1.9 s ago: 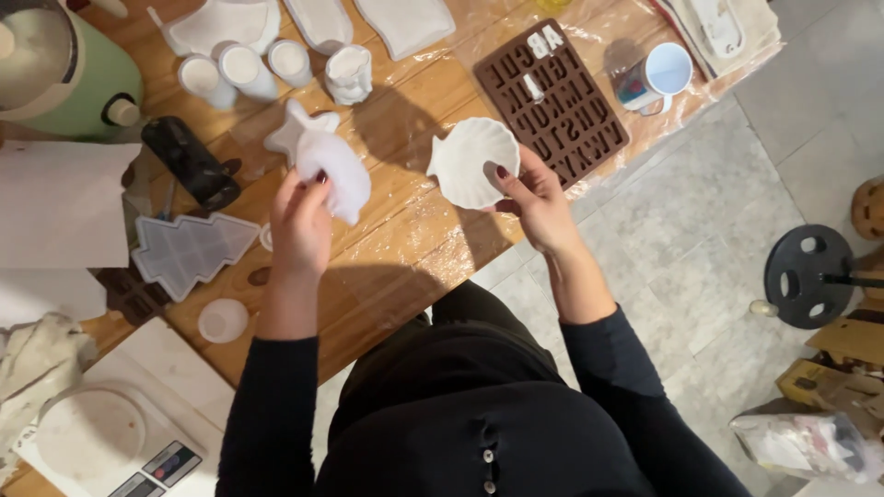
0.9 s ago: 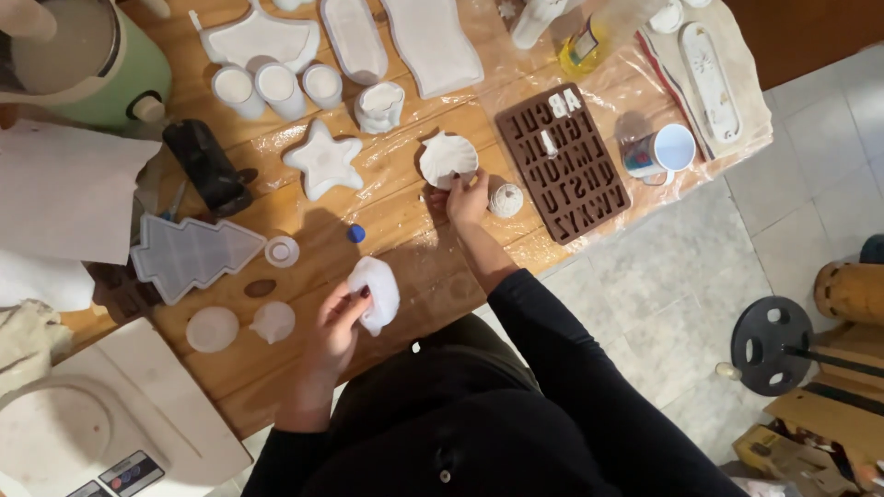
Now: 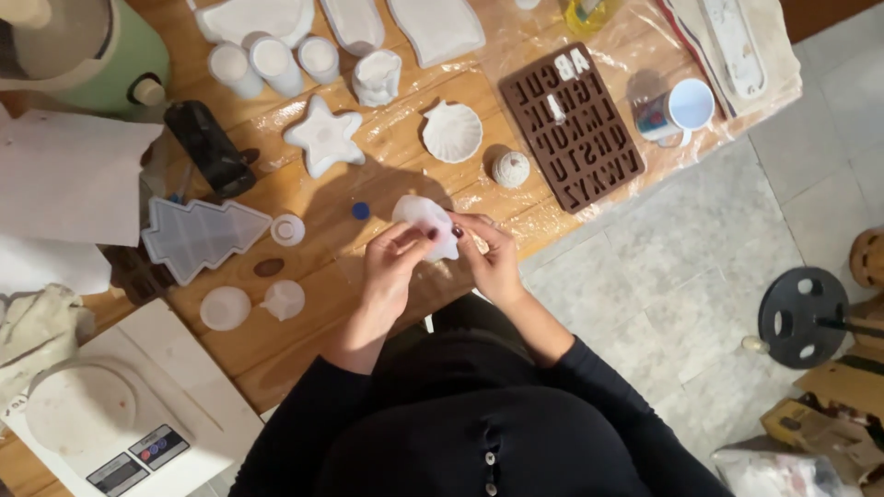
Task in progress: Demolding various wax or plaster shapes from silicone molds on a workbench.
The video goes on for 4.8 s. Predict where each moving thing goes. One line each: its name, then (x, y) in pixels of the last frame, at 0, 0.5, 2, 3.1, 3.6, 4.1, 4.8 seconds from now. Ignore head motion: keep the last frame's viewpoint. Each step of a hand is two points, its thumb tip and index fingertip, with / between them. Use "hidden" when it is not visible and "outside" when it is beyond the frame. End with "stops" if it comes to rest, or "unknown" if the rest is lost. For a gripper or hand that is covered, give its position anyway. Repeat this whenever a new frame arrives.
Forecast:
translucent silicone shell mold: (425, 226) (450, 222) (465, 231) (440, 219) (447, 217) (454, 201) (451, 203)
left hand: (429, 233)/(432, 225) (457, 234)/(456, 216) (451, 215)/(475, 211) (430, 207)/(451, 199) (435, 214)/(449, 204) (445, 216)/(451, 204) (452, 215)/(453, 210)
right hand: (456, 235)/(447, 217) (480, 228)/(473, 217) (447, 250)/(458, 199) (501, 209)/(488, 212) (471, 225)/(468, 221) (483, 202)/(468, 206) (472, 207)/(468, 208)

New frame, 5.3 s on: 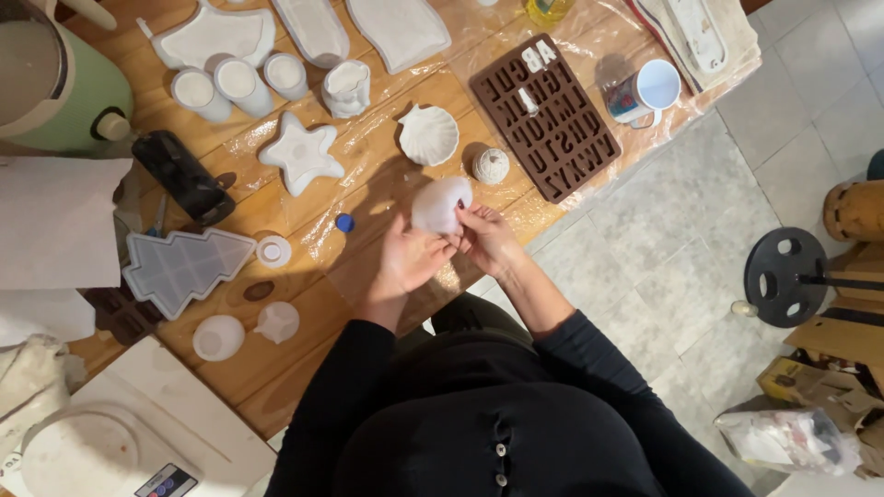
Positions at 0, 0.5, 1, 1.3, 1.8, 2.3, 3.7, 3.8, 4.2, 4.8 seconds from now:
translucent silicone shell mold: (442, 206) (434, 242) (437, 236) (446, 239) (440, 217) (437, 226) (450, 206) (438, 206) (425, 242) (433, 227)
left hand: (413, 212)/(445, 215) (413, 211)/(436, 213) (418, 205)/(437, 207) (411, 226)/(437, 217) (426, 219)/(424, 210) (419, 223)/(416, 217) (436, 227)/(439, 219) (423, 219)/(430, 215) (400, 224)/(423, 220) (423, 253)/(424, 231)
right hand: (462, 207)/(453, 207) (458, 216)/(453, 225) (447, 202)/(438, 210) (479, 227)/(454, 212) (463, 215)/(467, 208) (459, 226)/(454, 209) (465, 215)/(447, 211) (462, 211)/(446, 211) (468, 220)/(438, 222) (442, 210)/(449, 204)

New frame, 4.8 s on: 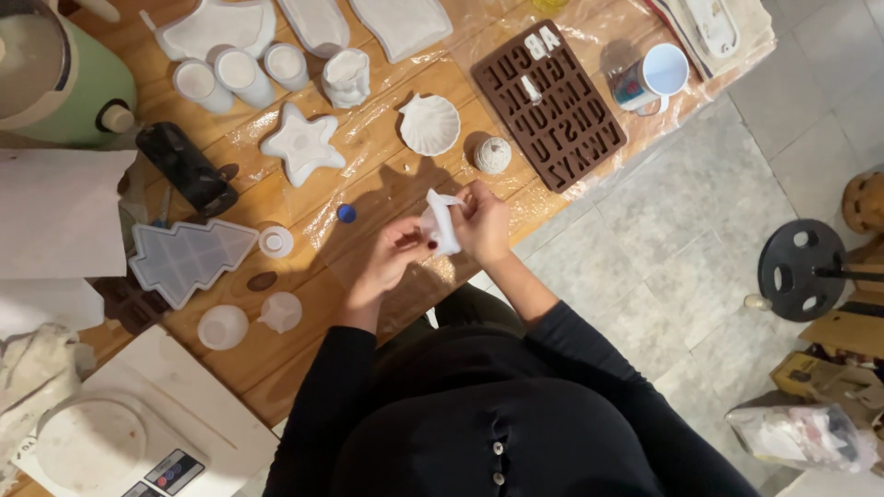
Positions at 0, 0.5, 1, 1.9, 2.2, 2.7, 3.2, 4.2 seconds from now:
translucent silicone shell mold: (441, 222) (428, 213) (431, 242) (442, 213) (417, 208) (437, 206) (425, 201) (331, 342)
left hand: (430, 248)/(432, 226) (408, 207)/(404, 200) (404, 220)/(424, 215) (403, 230)/(414, 215) (401, 215)/(392, 206) (414, 219)/(430, 203) (436, 220)/(420, 194) (336, 366)/(307, 344)
right hand: (450, 206)/(458, 200) (446, 218)/(452, 216) (446, 235)/(455, 225) (457, 195)/(453, 189) (439, 214)/(442, 200) (456, 189)/(444, 187) (450, 194)/(449, 194) (368, 339)/(341, 304)

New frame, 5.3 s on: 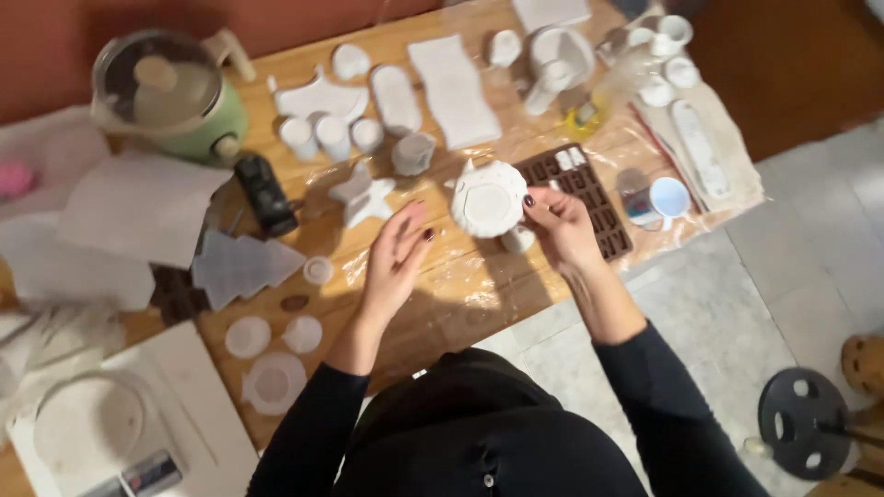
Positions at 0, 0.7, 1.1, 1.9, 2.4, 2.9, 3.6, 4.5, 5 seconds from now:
white shell-shaped plaster dish: (488, 199) (539, 250) (542, 260) (518, 289) (509, 271) (495, 238) (497, 239) (505, 258) (504, 264)
left hand: (428, 235)/(418, 205) (531, 277)/(537, 254) (539, 294)/(543, 272) (527, 283)/(529, 263) (515, 268)/(520, 252) (468, 231)/(488, 222) (466, 232)/(484, 219) (466, 254)/(491, 243) (471, 257)/(493, 256)
right hand: (527, 203)/(518, 196) (611, 293)/(619, 263) (556, 328)/(549, 271) (542, 268)/(543, 258) (536, 236)/(536, 233) (495, 285)/(501, 268) (485, 287)/(487, 270) (547, 297)/(555, 241) (540, 289)/(520, 243)

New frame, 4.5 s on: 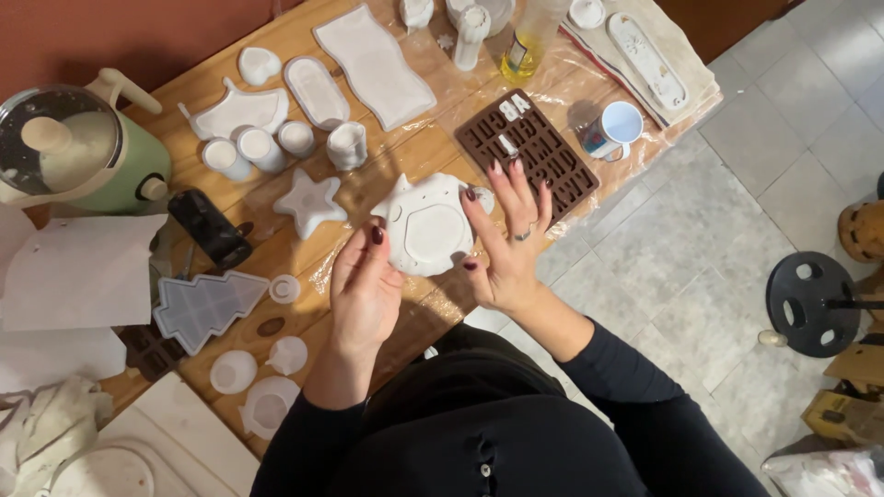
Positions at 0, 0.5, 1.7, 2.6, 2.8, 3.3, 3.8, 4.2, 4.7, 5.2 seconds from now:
white shell-shaped plaster dish: (427, 225) (428, 231) (412, 200) (421, 218) (418, 218) (417, 222) (416, 219) (416, 219) (413, 217) (415, 229)
left hand: (379, 231)/(402, 214) (389, 234)/(412, 227) (413, 243)/(422, 215) (412, 224)/(416, 207) (411, 223)/(413, 206) (402, 219)/(408, 205) (397, 218)/(403, 204) (393, 217)/(398, 205) (388, 218)/(391, 205) (381, 219)/(394, 205)
right hand: (470, 252)/(467, 195) (460, 246)/(432, 206) (487, 175)/(455, 170) (443, 206)/(445, 185) (452, 199)/(445, 185) (448, 204)/(440, 190) (453, 206)/(447, 191) (458, 205)/(449, 193) (448, 218)/(447, 201) (444, 245)/(443, 232)

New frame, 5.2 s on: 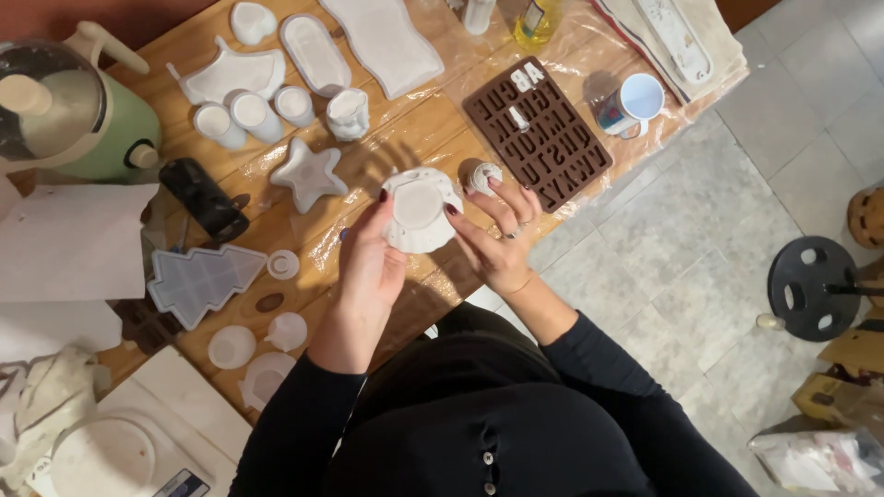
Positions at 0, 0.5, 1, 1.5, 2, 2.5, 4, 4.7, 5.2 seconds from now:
white shell-shaped plaster dish: (420, 210) (428, 213) (425, 208) (429, 205) (431, 191) (435, 212) (460, 203) (441, 194) (459, 188)
left hand: (384, 198)/(399, 183) (388, 203)/(406, 189) (389, 209)/(403, 191) (398, 211)/(413, 189) (433, 227)/(443, 199) (420, 230)/(427, 207) (401, 210)/(412, 192) (374, 183)/(427, 181) (430, 183)/(431, 169)
right hand: (451, 229)/(450, 215) (464, 220)/(465, 215) (456, 237)/(456, 231) (437, 254)/(427, 235) (515, 167)/(470, 167) (461, 201)/(447, 186) (464, 210)/(467, 190) (444, 226)/(437, 214) (487, 182)/(472, 162)

